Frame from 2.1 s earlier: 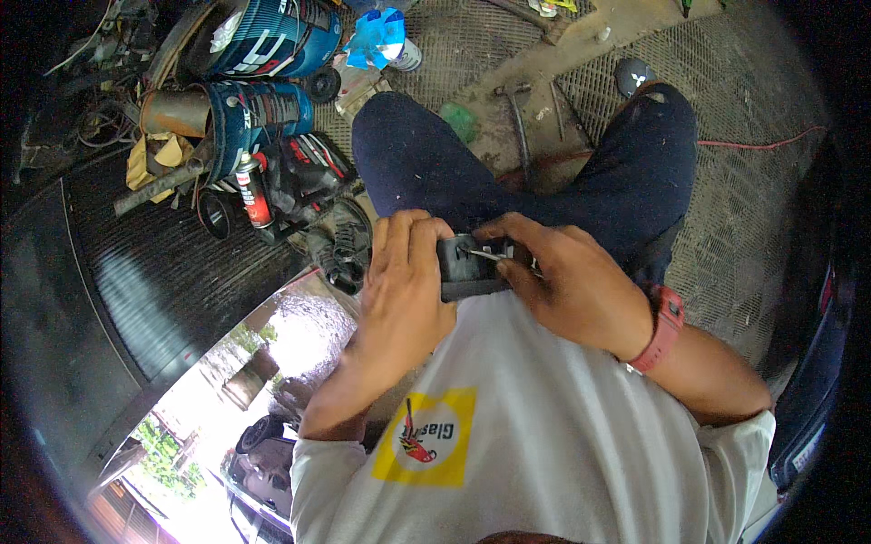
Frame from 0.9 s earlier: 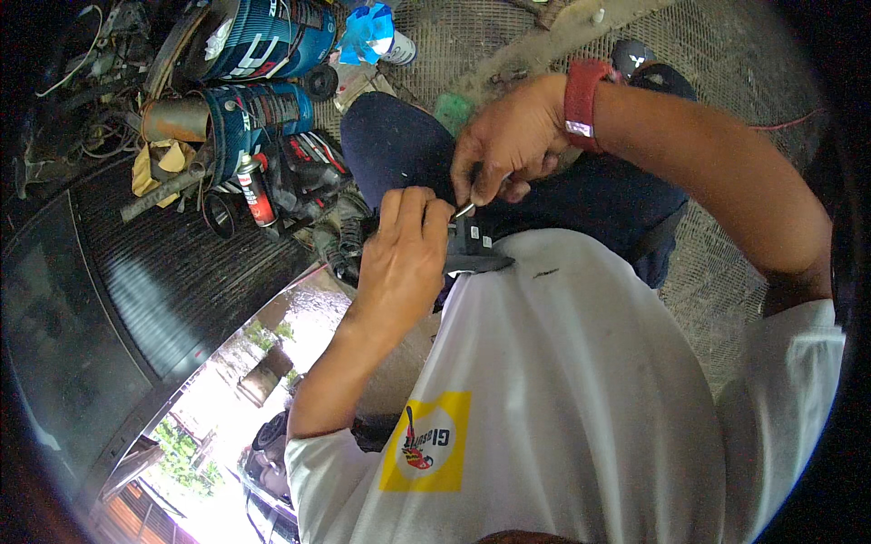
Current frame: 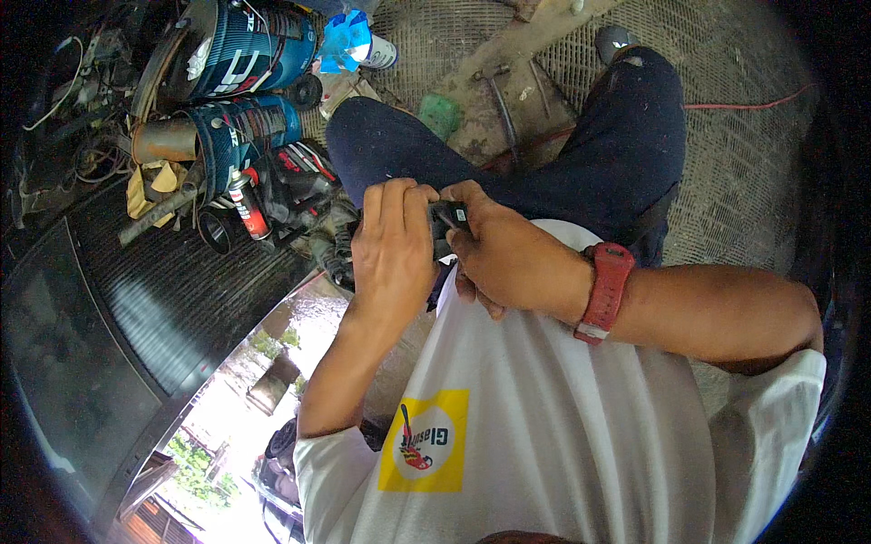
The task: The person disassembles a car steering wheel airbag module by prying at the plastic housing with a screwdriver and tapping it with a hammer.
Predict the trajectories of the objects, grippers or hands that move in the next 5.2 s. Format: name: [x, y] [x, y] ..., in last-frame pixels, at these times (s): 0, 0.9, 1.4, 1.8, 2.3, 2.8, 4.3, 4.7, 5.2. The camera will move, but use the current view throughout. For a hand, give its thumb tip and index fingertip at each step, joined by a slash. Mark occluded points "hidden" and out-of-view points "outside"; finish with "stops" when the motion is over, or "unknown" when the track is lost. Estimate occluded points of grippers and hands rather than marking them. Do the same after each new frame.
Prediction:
flathead screwdriver: [450, 222] [442, 210] [467, 162] [447, 172] [453, 176] [454, 175] [458, 167] [481, 181] [476, 190]
left hand: [418, 228]/[426, 195] [422, 222]/[427, 183] [425, 229]/[427, 184] [432, 232]/[431, 193] [428, 236]/[435, 196] [437, 223]/[435, 197] [449, 232]/[437, 184] [432, 250]/[394, 197] [430, 248]/[409, 209]
right hand: [453, 234]/[443, 217] [442, 229]/[440, 202] [454, 246]/[449, 187] [453, 256]/[452, 203] [452, 242]/[465, 208] [458, 265]/[447, 196] [459, 255]/[461, 184] [482, 260]/[468, 190] [479, 273]/[452, 199]

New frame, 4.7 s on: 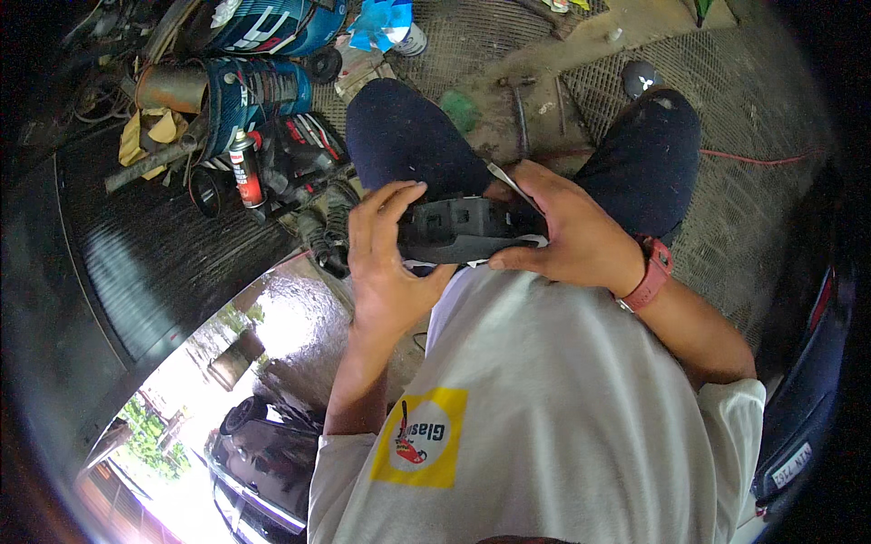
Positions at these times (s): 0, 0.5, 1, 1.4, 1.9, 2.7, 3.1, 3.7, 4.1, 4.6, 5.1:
black steering wheel airbag module: [467, 228] [461, 237] [457, 233] [460, 222] [475, 206] [463, 188] [420, 171] [398, 159] [399, 115] [416, 108] [412, 109]
flathead screwdriver: [512, 185] [507, 193] [450, 187] [442, 172] [497, 166] [513, 112] [492, 108] [473, 133] [495, 122] [529, 106] [537, 129]
left hand: [447, 246]/[424, 185] [442, 244]/[431, 200] [456, 239]/[444, 204] [457, 226]/[444, 189] [457, 230]/[443, 178] [386, 228]/[399, 142] [417, 206]/[380, 158] [341, 183]/[371, 142] [345, 131]/[391, 96] [374, 115]/[405, 99] [468, 151]/[340, 103]
right hand: [498, 264]/[497, 192] [495, 276]/[481, 197] [472, 271]/[458, 179] [471, 257]/[458, 175] [499, 241]/[488, 159] [496, 172]/[491, 123] [456, 153]/[473, 131] [438, 120]/[453, 132] [439, 186]/[448, 106] [479, 126]/[481, 99] [491, 156]/[493, 113]

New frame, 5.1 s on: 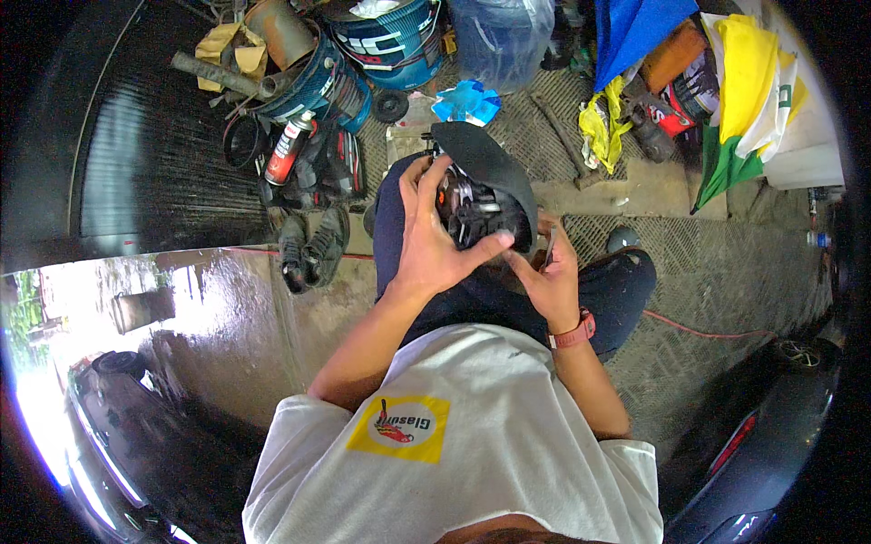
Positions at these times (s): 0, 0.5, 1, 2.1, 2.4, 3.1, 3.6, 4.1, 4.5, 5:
black steering wheel airbag module: [479, 190] [479, 204] [480, 198] [441, 286] [429, 292] [434, 285] [447, 236] [432, 264] [431, 268] [429, 271]
flathead screwdriver: [550, 248] [556, 253] [541, 244] [474, 296] [492, 290] [530, 278] [552, 270] [499, 263] [486, 267] [487, 270]
left hand: [504, 240]/[441, 155] [508, 266]/[453, 169] [513, 247]/[474, 152] [413, 263]/[440, 241] [404, 265]/[426, 242] [428, 274]/[435, 236] [475, 287]/[429, 193] [449, 313]/[422, 220] [438, 310]/[425, 228] [436, 313]/[431, 237]
right hand: [508, 251]/[526, 222] [520, 251]/[522, 225] [519, 239]/[513, 242] [488, 297]/[471, 251] [470, 313]/[457, 275] [472, 311]/[465, 277] [493, 290]/[519, 230] [469, 304]/[467, 242] [469, 301]/[466, 234] [475, 297]/[474, 228]

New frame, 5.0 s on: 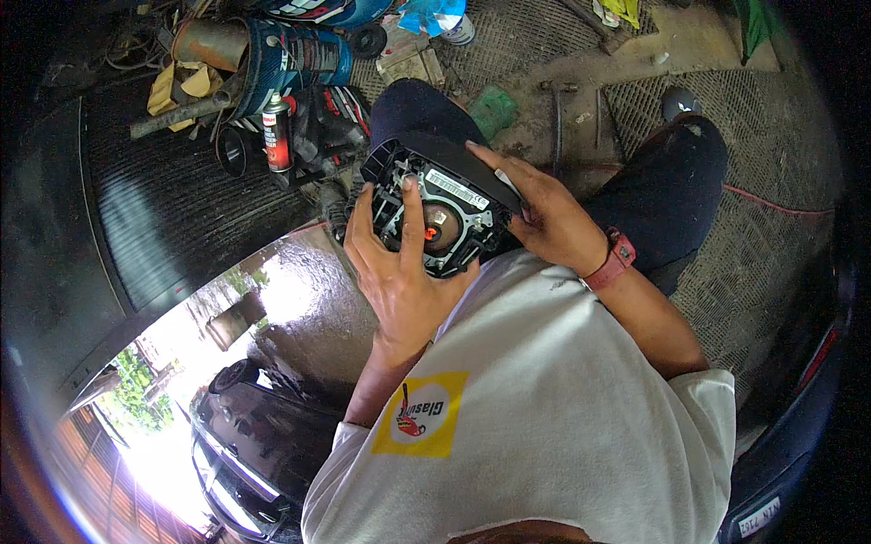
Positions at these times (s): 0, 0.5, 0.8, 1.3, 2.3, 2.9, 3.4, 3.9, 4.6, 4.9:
black steering wheel airbag module: [438, 211] [436, 224] [435, 231] [447, 230] [442, 218] [436, 232] [439, 242] [435, 236] [433, 238] [430, 245]
flathead screwdriver: [510, 188] [570, 195] [531, 235] [517, 227] [497, 202] hidden hidden [491, 224] hidden hidden
left hand: [467, 252]/[417, 176] [459, 262]/[423, 184] [458, 274]/[426, 197] [465, 284]/[453, 197] [456, 269]/[449, 187] [452, 277]/[426, 201] [457, 288]/[431, 213] [455, 281]/[434, 209] [456, 278]/[425, 212] [458, 285]/[418, 218]
right hand: [508, 221]/[474, 144] [575, 220]/[563, 178] [555, 256]/[542, 227] [536, 260]/[533, 243] [511, 199]/[509, 197] [511, 257]/[503, 230] [526, 247]/[522, 234] [508, 231]/[504, 214] [505, 245]/[503, 204] [509, 251]/[503, 212]

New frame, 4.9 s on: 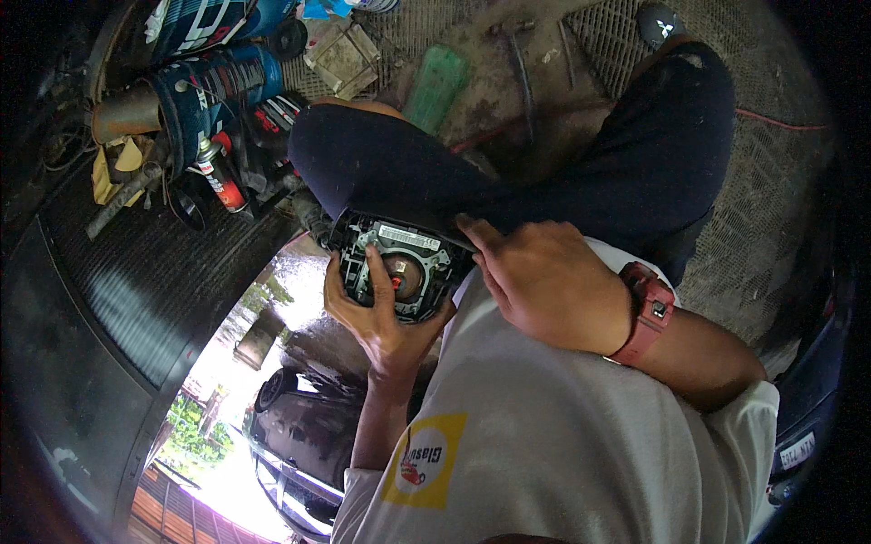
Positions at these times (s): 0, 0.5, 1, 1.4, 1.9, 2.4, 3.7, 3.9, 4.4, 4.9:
black steering wheel airbag module: [400, 265] [403, 260] [400, 267] [393, 263] [400, 260] [398, 263] [379, 230] [401, 226] [425, 258] [366, 202]
flathead screwdriver: hidden hidden [486, 175] [491, 162] [487, 159] [486, 149] [434, 292] hidden hidden hidden
left hand: [444, 294]/[375, 245] [440, 293]/[378, 240] [450, 293]/[352, 244] [442, 289]/[342, 250] [448, 289]/[349, 245] [446, 289]/[344, 245] [343, 263]/[382, 199] [380, 253]/[389, 196] [362, 264]/[410, 219] [276, 254]/[320, 149]
right hand: [485, 264]/[469, 218] [483, 251]/[474, 220] [510, 199]/[518, 189] [491, 192]/[505, 181] [478, 187]/[488, 181] [478, 179]/[485, 174] [443, 305]/[445, 267] [460, 278]/[488, 250] [501, 303]/[511, 296] [485, 321]/[549, 295]

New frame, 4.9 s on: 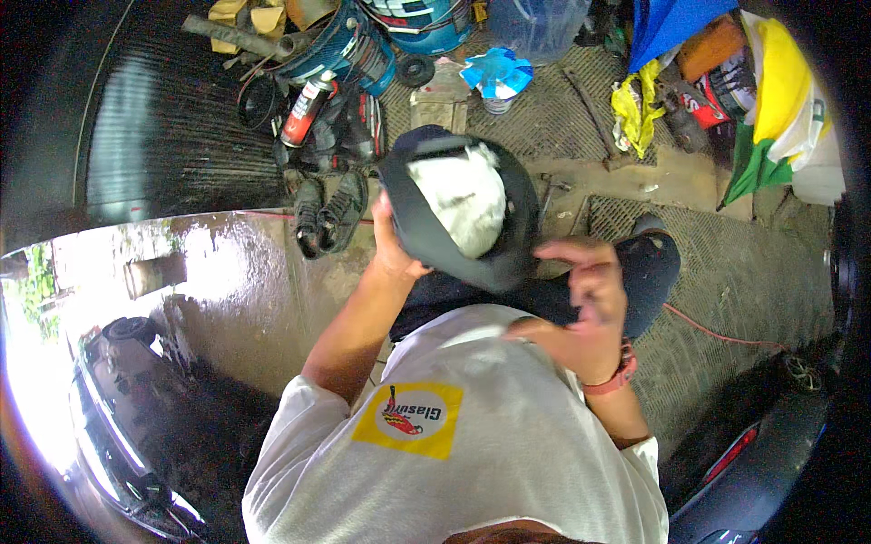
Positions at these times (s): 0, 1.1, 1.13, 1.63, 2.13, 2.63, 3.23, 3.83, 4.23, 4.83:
black steering wheel airbag module: [459, 208] [514, 259] [512, 265] [505, 269] [495, 264] [496, 266] [506, 264] [506, 268] [494, 268] [456, 258]
left hand: [374, 186]/[448, 157] [509, 309]/[487, 208] [510, 316]/[490, 214] [505, 316]/[490, 213] [496, 302]/[467, 193] [504, 302]/[486, 233] [510, 303]/[499, 226] [492, 302]/[497, 251] [480, 302]/[489, 262] [423, 281]/[469, 232]
right hand: [520, 309]/[578, 295] [509, 324]/[516, 201] [512, 328]/[517, 208] [511, 324]/[500, 207] [513, 327]/[495, 204] [523, 320]/[514, 203] [537, 323]/[524, 202] [528, 326]/[518, 212] [513, 314]/[487, 206] [523, 254]/[510, 147]

